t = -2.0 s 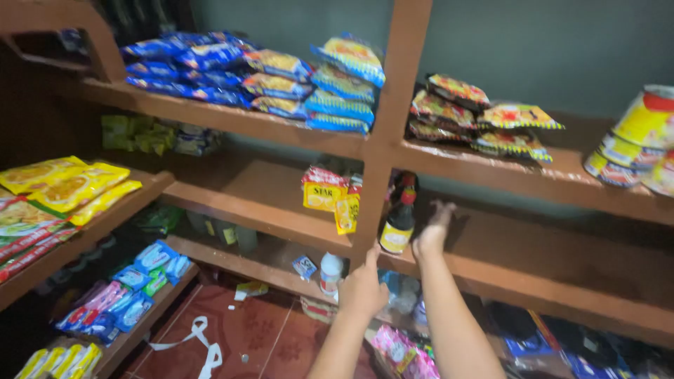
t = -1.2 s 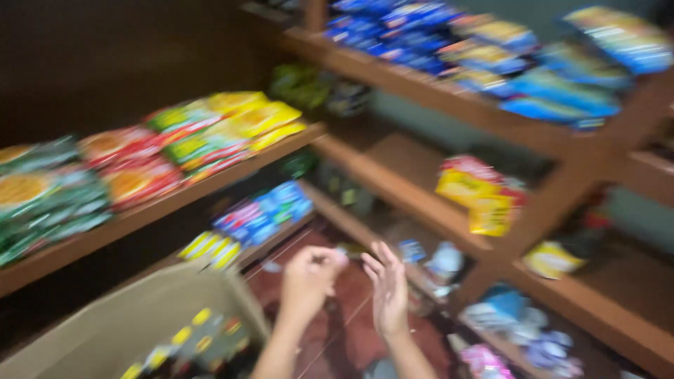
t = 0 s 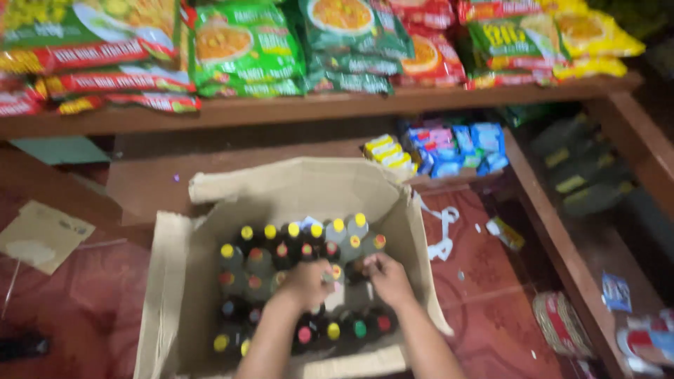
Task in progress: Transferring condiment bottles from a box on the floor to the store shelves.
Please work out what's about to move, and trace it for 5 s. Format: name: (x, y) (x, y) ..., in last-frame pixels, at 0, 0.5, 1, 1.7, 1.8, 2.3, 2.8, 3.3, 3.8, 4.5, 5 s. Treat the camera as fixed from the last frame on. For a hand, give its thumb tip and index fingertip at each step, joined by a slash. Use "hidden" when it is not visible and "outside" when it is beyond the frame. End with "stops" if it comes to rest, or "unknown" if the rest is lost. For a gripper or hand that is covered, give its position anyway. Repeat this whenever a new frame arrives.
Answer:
dark sauce bottle with red cap and yellow label: (356, 271) (379, 282) (374, 281) (371, 281) (372, 275) (354, 256) (370, 250) (484, 281) outside outside outside
left hand: (335, 287)/(329, 273) (362, 276)/(369, 273) (360, 282)/(364, 274) (370, 298)/(360, 248) (375, 302)/(364, 248) (341, 242)/(363, 252) (346, 232)/(362, 230) (459, 248)/(478, 251) outside outside outside
right hand: (369, 265)/(366, 267) (390, 287)/(390, 265) (388, 294)/(387, 270) (383, 260)/(396, 262) (384, 252)/(398, 260) (378, 240)/(366, 237) (396, 252)/(372, 241) (523, 294)/(499, 268) outside outside outside

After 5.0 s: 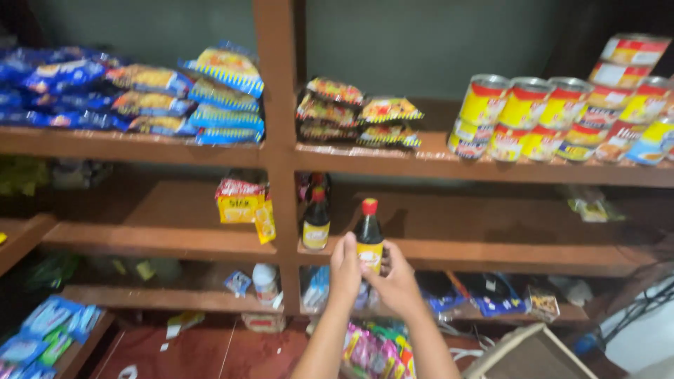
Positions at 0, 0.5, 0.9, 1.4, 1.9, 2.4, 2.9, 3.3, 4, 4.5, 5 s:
dark sauce bottle with red cap and yellow label: (369, 240) (360, 218) (353, 214) stops
left hand: (349, 237)/(361, 241) (359, 253)/(345, 227) (361, 269)/(340, 236) (362, 268)/(342, 235) (364, 260)/(346, 233) (357, 260)/(347, 231) (361, 263)/(350, 231) (364, 272)/(352, 235) (364, 288)/(353, 248) (356, 296)/(351, 257) (266, 344)/(257, 317)
right hand: (360, 268)/(370, 243) (353, 236)/(369, 216) (347, 231)/(362, 210) (351, 237)/(364, 217) (349, 235)/(362, 219) (350, 232)/(362, 219) (353, 232)/(364, 220) (356, 237)/(363, 221) (355, 245)/(361, 231) (355, 257)/(364, 237) (279, 325)/(294, 294)

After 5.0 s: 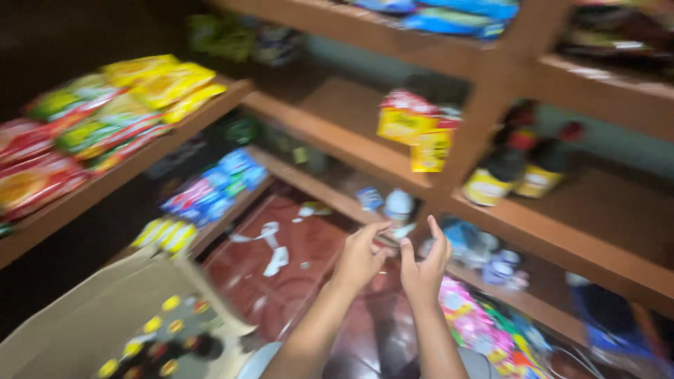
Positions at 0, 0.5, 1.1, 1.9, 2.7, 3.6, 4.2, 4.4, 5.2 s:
dark sauce bottle with red cap and yellow label: (203, 345) (203, 345) (203, 345) (204, 344) (208, 345) (171, 326) (178, 303) (194, 282) (363, 210)
left hand: (387, 251)/(387, 224) (194, 262)/(181, 248) (120, 336)/(113, 332) (154, 371)/(151, 348) (165, 373)/(159, 346) (119, 364)/(120, 329) (89, 332)/(135, 308) (115, 306)/(160, 286) (321, 215)/(339, 215)
right hand: (405, 241)/(432, 219) (225, 255)/(227, 230) (125, 320)/(123, 318) (176, 347)/(175, 334) (177, 356)/(176, 343) (85, 317)/(119, 315) (140, 310)/(129, 307) (156, 290)/(147, 279) (345, 238)/(356, 211)

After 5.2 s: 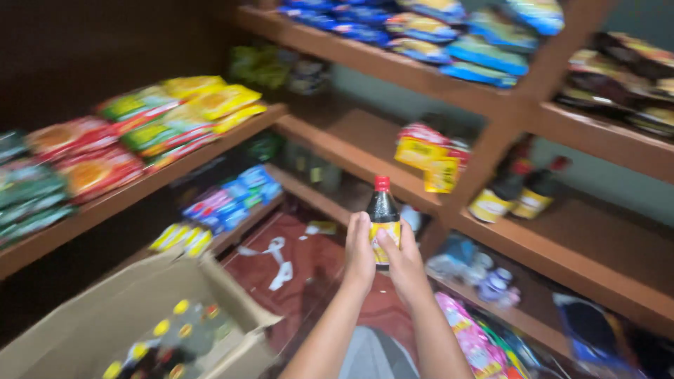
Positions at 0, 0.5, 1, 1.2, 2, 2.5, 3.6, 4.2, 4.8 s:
dark sauce bottle with red cap and yellow label: (383, 223) (566, 218) (569, 200) (569, 195) (569, 190) (564, 188) (554, 183) stops
left hand: (361, 217)/(374, 219) (520, 219)/(522, 215) (518, 252)/(515, 215) (520, 250)/(516, 213) (529, 249)/(527, 209) (534, 250)/(526, 207) (527, 248)/(520, 213) stops
right hand: (382, 235)/(388, 216) (517, 250)/(537, 224) (529, 220)/(559, 203) (526, 218)/(556, 202) (527, 221)/(555, 205) (524, 222)/(547, 209) (520, 217)/(544, 206) stops

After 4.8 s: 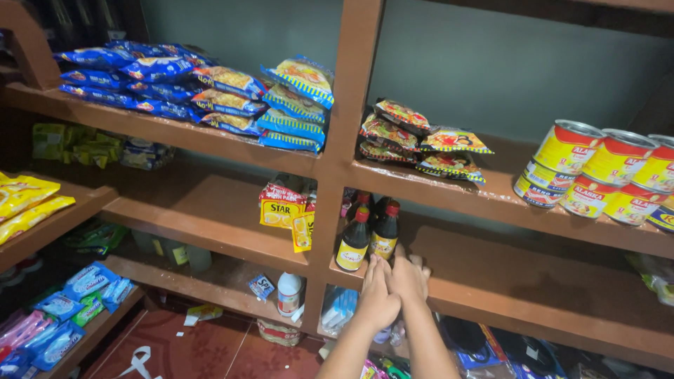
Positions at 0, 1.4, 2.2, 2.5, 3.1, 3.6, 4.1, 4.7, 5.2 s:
left hand: (391, 294)/(378, 257) (387, 292)/(382, 256) outside/(340, 364) outside outside outside outside outside outside
right hand: (381, 261)/(396, 244) (382, 253)/(404, 235) (380, 296)/(409, 273) (286, 343)/(313, 310) outside outside outside outside outside

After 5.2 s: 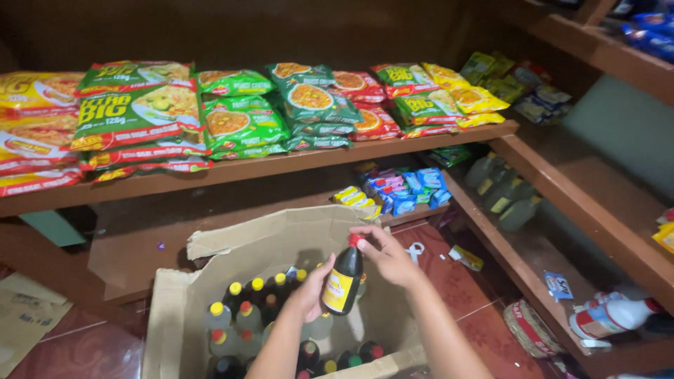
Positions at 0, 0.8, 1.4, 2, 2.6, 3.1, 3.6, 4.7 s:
dark sauce bottle with red cap and yellow label: (342, 278) (375, 265) (383, 269) (458, 262) outside outside outside outside
left hand: (333, 254)/(359, 266) (358, 258)/(368, 258) (364, 263)/(376, 262) (441, 249)/(458, 248) outside outside outside outside
right hand: (357, 246)/(350, 235) (397, 257)/(369, 258) (408, 259)/(376, 263) (495, 253)/(461, 248) outside outside outside outside

